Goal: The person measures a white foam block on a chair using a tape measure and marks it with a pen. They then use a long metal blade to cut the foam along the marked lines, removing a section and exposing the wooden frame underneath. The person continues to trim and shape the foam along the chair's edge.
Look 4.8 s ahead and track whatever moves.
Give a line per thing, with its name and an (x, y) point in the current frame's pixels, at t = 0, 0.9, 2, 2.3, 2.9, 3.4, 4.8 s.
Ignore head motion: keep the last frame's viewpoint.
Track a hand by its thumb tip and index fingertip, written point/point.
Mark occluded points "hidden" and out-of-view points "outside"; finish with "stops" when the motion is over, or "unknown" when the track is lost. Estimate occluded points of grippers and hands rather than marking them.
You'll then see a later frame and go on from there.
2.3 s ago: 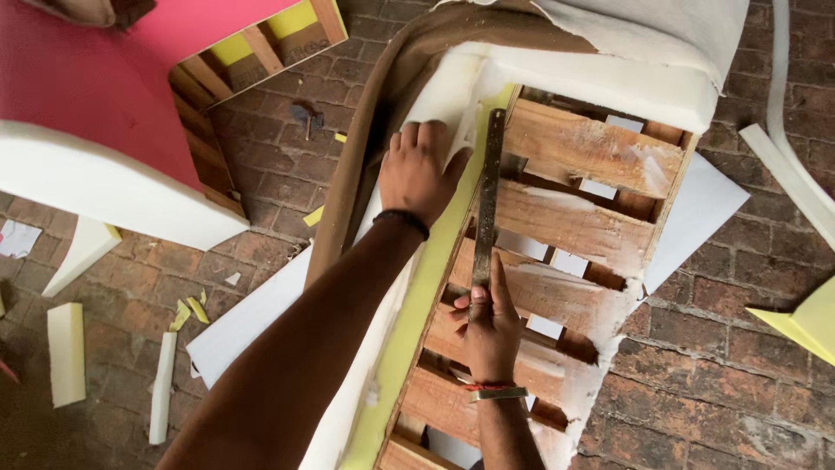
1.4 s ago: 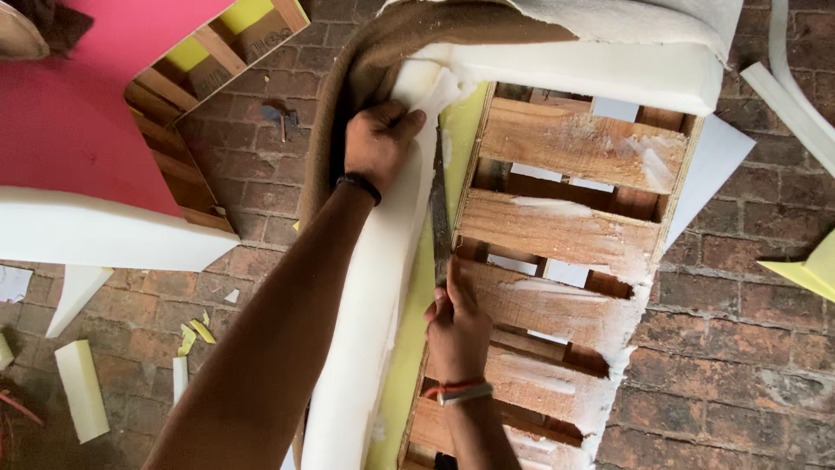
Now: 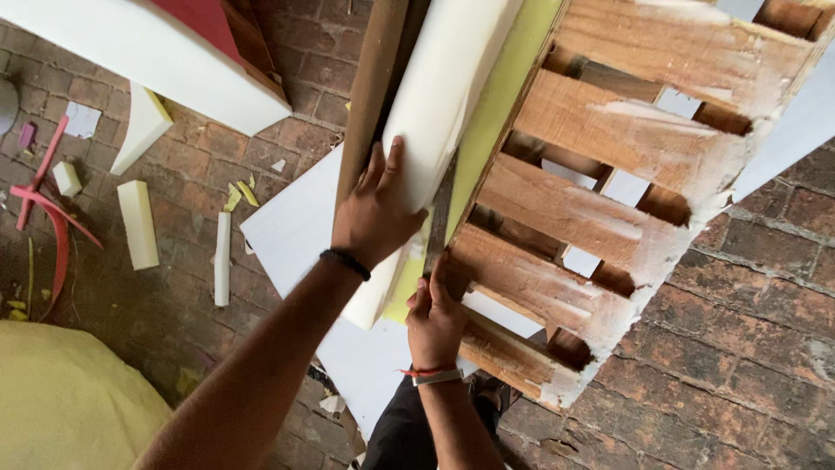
long metal blade: (441, 215) (402, 297) (569, 129) (583, 11) (556, 32) (588, 55) outside
long white foam strip: (446, 91) (441, 130) (442, 145) (442, 145) (447, 128) (447, 120) (477, 68)
brown upholstery fabric: (382, 52) (382, 52) (382, 52) (382, 52) (382, 52) (382, 52) (445, 16)
left hand: (432, 215)/(400, 123) (388, 274)/(393, 191) (522, 74)/outside outside outside outside outside
right hand: (422, 286)/(439, 256) (372, 369)/(397, 348) (533, 243)/(566, 205) (537, 133)/(570, 97) (518, 144)/(549, 109) (531, 174)/(569, 142) (492, 141)/(530, 113)

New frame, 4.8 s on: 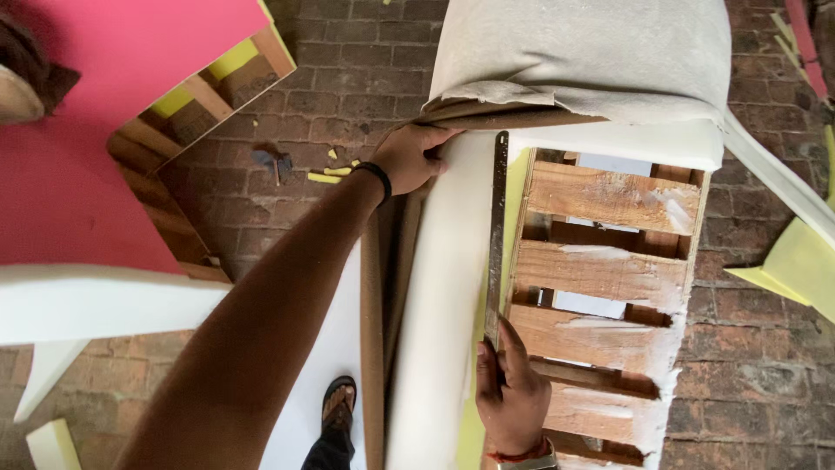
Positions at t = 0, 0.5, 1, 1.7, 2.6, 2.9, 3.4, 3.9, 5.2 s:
long metal blade: (496, 235) (483, 242) (483, 249) (472, 358) outside outside (502, 342) (488, 257) (489, 239)
brown upholstery fabric: (389, 215) (426, 230) (440, 230) (428, 233) (428, 233) (428, 233) (428, 233) (412, 197) (410, 205)
left hand: (443, 174)/(460, 133) (450, 179)/(491, 146) (464, 182)/(506, 143) (411, 406)/(429, 351) outside/(412, 440) outside/(415, 430) (482, 285)/(470, 234) (490, 146)/(478, 149) (489, 164)/(486, 153)
right hand: (485, 349)/(506, 322) (470, 338)/(484, 310) (461, 350)/(474, 325) outside/(458, 444) outside outside (461, 445)/(487, 425) (462, 358)/(480, 329) (471, 342)/(485, 320)

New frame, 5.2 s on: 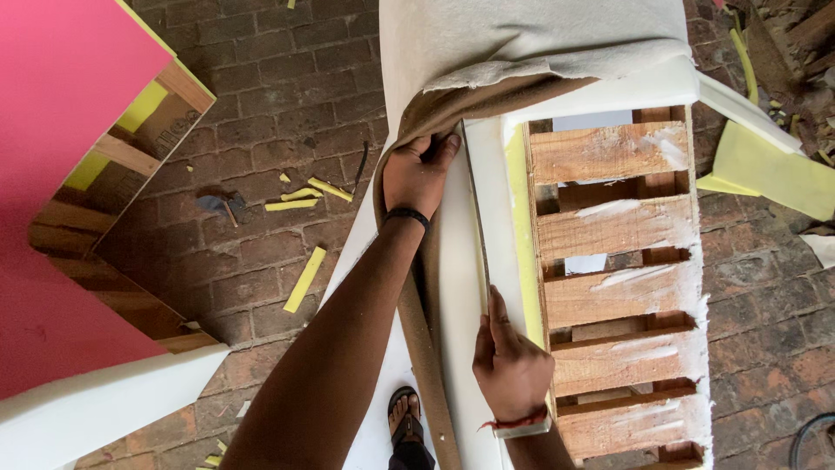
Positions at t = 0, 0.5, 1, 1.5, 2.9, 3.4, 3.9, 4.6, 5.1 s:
long metal blade: (476, 215) (480, 217) (477, 248) (487, 361) (502, 445) (485, 435) (499, 445) (517, 458) (498, 377)
long white foam strip: (505, 281) (505, 281) (505, 281) (505, 281) (449, 310) (446, 320) (453, 310) (459, 271) (469, 300)
left hand: (457, 141)/(449, 131) (456, 151)/(446, 132) (454, 162)/(442, 140) (467, 311)/(468, 268) outside outside outside (488, 346)/(479, 359) outside
right hand: (489, 322)/(496, 296) (488, 320)/(494, 295) (487, 337)/(491, 309) (502, 468)/(506, 437) outside outside outside outside (505, 451)/(503, 448)

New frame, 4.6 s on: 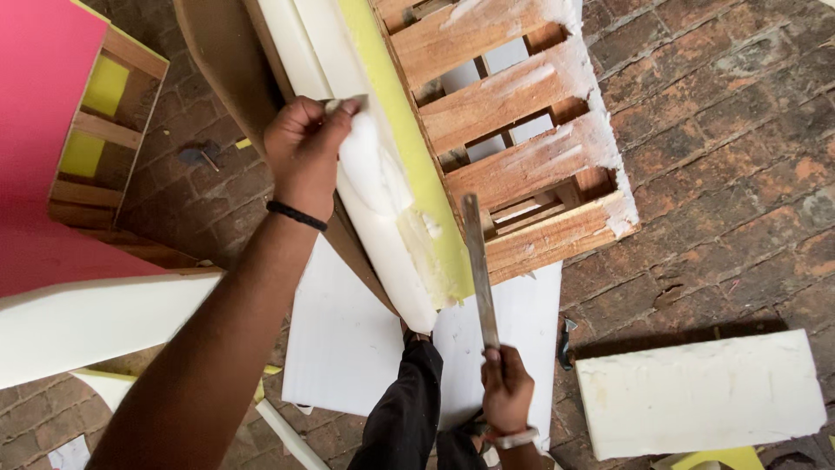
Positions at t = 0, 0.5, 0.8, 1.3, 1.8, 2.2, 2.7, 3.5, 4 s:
long metal blade: (480, 274) (408, 172) (400, 140) (391, 100) (381, 57) (379, 110) (396, 141) outside (360, 33)
long white foam strip: (346, 78) (348, 87) (356, 99) (350, 131) (360, 135) (357, 130) (363, 135) (371, 123) (356, 122)
left hand: (351, 109)/(344, 124) (349, 230)/(358, 229) (402, 170)/(363, 188) (365, 170)/(358, 187) (369, 94)/(317, 94) (340, 69)/(319, 81) (344, 74)/(323, 84) (349, 51)/(302, 43) outside
right hand: (488, 347)/(480, 352) (428, 237)/(431, 239) (420, 239)/(429, 239) (458, 337)/(461, 316) (424, 139)/(425, 146) (408, 150)/(407, 150) (418, 185)/(413, 167) (404, 92)/(407, 105) (389, 101)/(391, 113)

